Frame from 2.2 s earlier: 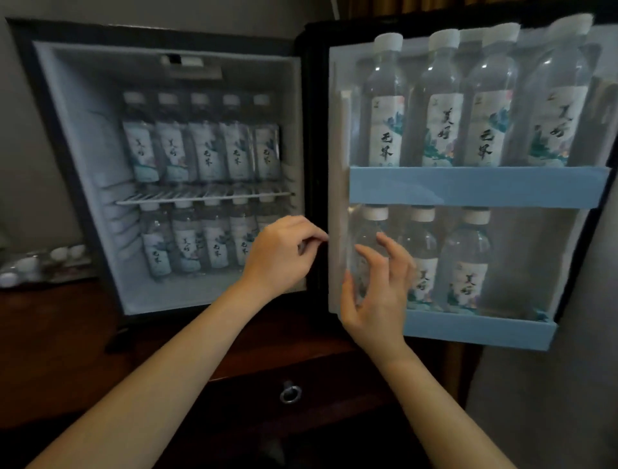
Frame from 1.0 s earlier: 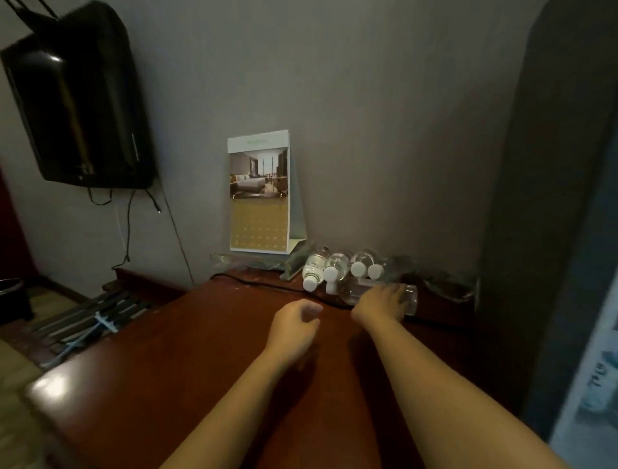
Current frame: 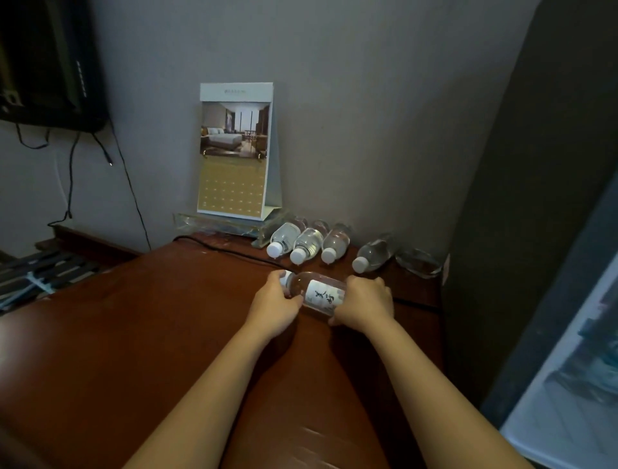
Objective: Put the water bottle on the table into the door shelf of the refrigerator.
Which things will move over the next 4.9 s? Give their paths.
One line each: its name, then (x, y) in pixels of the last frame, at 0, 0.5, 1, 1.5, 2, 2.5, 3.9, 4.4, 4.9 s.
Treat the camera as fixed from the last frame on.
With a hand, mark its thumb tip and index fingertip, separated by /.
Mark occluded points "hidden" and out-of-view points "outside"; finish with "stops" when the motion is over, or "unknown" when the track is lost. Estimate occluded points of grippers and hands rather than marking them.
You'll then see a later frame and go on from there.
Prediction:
clear water bottle with white cap: (321, 293) (318, 305) (394, 439) hidden hidden hidden hidden hidden hidden
left hand: (301, 295)/(285, 270) (304, 275)/(262, 266) (361, 325)/(359, 325) unknown
right hand: (331, 313)/(348, 287) (318, 326)/(347, 292) outside/(390, 383) unknown

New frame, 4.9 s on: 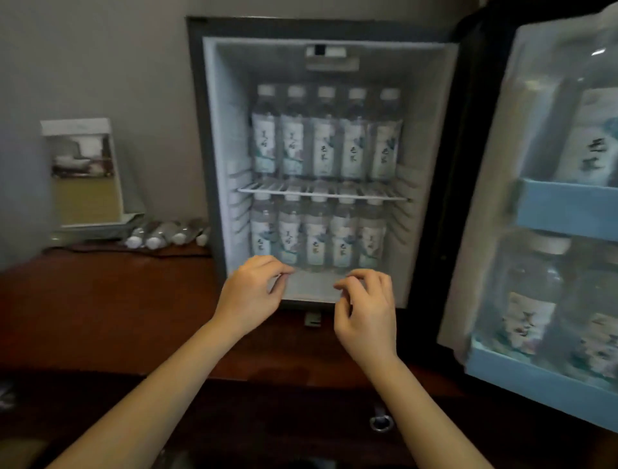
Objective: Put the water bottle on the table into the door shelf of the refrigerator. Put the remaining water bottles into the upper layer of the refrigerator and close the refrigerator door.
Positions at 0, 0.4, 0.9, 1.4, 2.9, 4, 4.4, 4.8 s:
clear water bottle with white cap: (205, 236) (205, 236) (216, 230) (205, 227) (357, 148) (374, 153) stops
left hand: (284, 276)/(290, 274) (156, 283)/(165, 277) (157, 255)/(153, 243) (159, 255)/(156, 238) (356, 144)/(341, 139) (372, 161)/(364, 175) (373, 163)/(364, 179) (372, 167)/(363, 182)
right hand: (346, 292)/(339, 289) (187, 274)/(179, 264) (194, 249)/(204, 232) (187, 222)/(194, 218) (338, 183)/(353, 129) (357, 178)/(391, 154) (365, 183)/(397, 168) (368, 184)/(399, 166)

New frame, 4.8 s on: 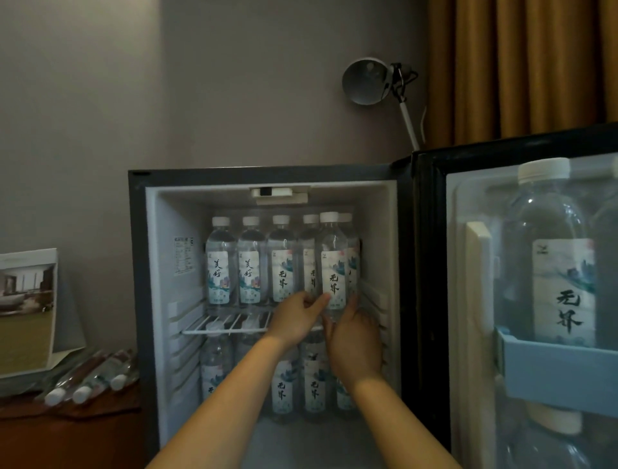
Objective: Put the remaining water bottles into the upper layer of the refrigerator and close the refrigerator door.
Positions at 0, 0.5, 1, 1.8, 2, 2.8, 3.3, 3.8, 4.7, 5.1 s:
clear water bottle with white cap: (127, 373) (127, 373) (127, 373) (124, 370) (123, 370) (89, 402) (84, 430) outside (205, 401) (274, 270)
left hand: (329, 294)/(322, 308) (193, 330)/(206, 338) (37, 398)/(55, 402) (54, 406)/(64, 409) (56, 406)/(65, 407) (99, 415)/(52, 379) (108, 421)/(100, 400) outside (195, 368)/(211, 356) (290, 286)/(259, 255)
right hand: (327, 311)/(358, 287) (246, 362)/(242, 361) (69, 417)/(64, 407) (104, 393)/(116, 375) (83, 405)/(105, 380) (73, 355)/(91, 349) (66, 380)/(89, 374) (9, 449)/(51, 433) (197, 462)/(219, 382) (265, 311)/(294, 267)

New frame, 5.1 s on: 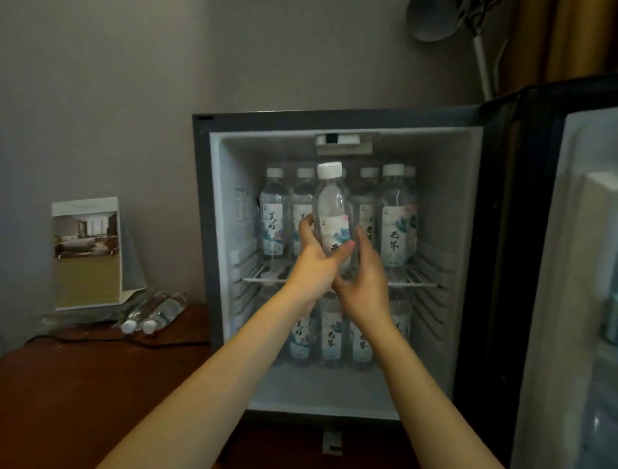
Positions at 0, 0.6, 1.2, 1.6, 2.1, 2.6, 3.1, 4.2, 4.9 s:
clear water bottle with white cap: (334, 224) (351, 222) (355, 226) stops
clear water bottle with white cap: (166, 312) (166, 312) (166, 312) (166, 312) (166, 312) (164, 313) (141, 322) (270, 251) (316, 226)
left hand: (352, 241)/(319, 209) (352, 249)/(340, 237) (295, 268)/(306, 261) (134, 324)/(145, 316) (118, 352)/(119, 342) (107, 352)/(107, 340) (135, 341)/(112, 318) (293, 290)/(269, 249) (337, 247)/(312, 221)
right hand: (324, 265)/(354, 223) (346, 268)/(369, 240) (325, 295)/(324, 287) (169, 354)/(164, 351) (146, 342)/(154, 327) (146, 333)/(147, 321) (124, 291)/(136, 281) (291, 289)/(285, 252) (317, 275)/(327, 233)

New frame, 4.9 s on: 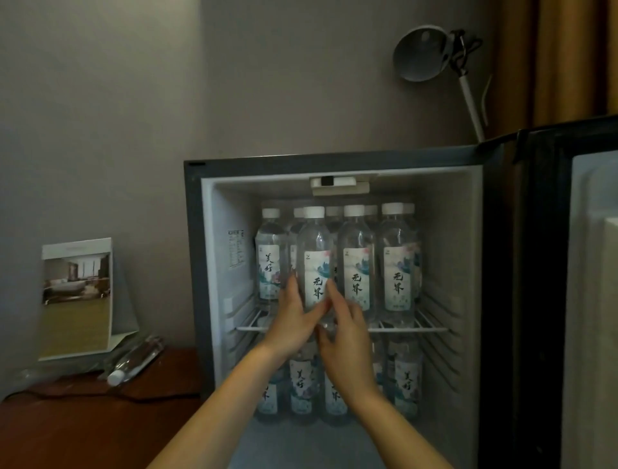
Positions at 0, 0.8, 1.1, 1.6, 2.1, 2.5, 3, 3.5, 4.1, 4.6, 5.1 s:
clear water bottle with white cap: (136, 360) (136, 360) (136, 360) (136, 360) (135, 358) (134, 365) (107, 396) (137, 386) (259, 284) (282, 267) (283, 268)
left hand: (339, 291)/(311, 262) (283, 302)/(290, 292) (161, 356)/(178, 359) (77, 406)/(91, 404) (72, 404)/(80, 393) (73, 404)/(78, 394) (91, 430)/(79, 397) (131, 448)/(117, 384) (273, 318)/(239, 274) (294, 294)/(271, 265) (297, 305)/(270, 274)
right hand: (318, 322)/(328, 275) (320, 333)/(311, 321) (200, 386)/(187, 386) (115, 397)/(108, 395) (112, 385)/(114, 369) (127, 355)/(130, 352) (79, 348)/(93, 338) (78, 296)/(113, 308) (262, 367)/(275, 295) (298, 342)/(293, 289) (311, 344)/(307, 297)

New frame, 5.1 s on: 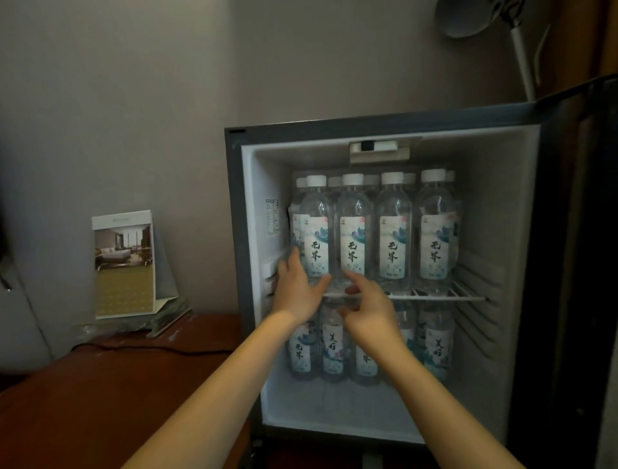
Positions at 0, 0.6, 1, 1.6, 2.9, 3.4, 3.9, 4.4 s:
dark mini fridge door with blue shelves: hidden outside outside outside hidden (369, 356) (394, 305) (402, 304)
left hand: (331, 272)/(304, 243) (465, 344)/(453, 310) outside unknown
right hand: (345, 308)/(340, 265) (603, 359)/(610, 339) unknown

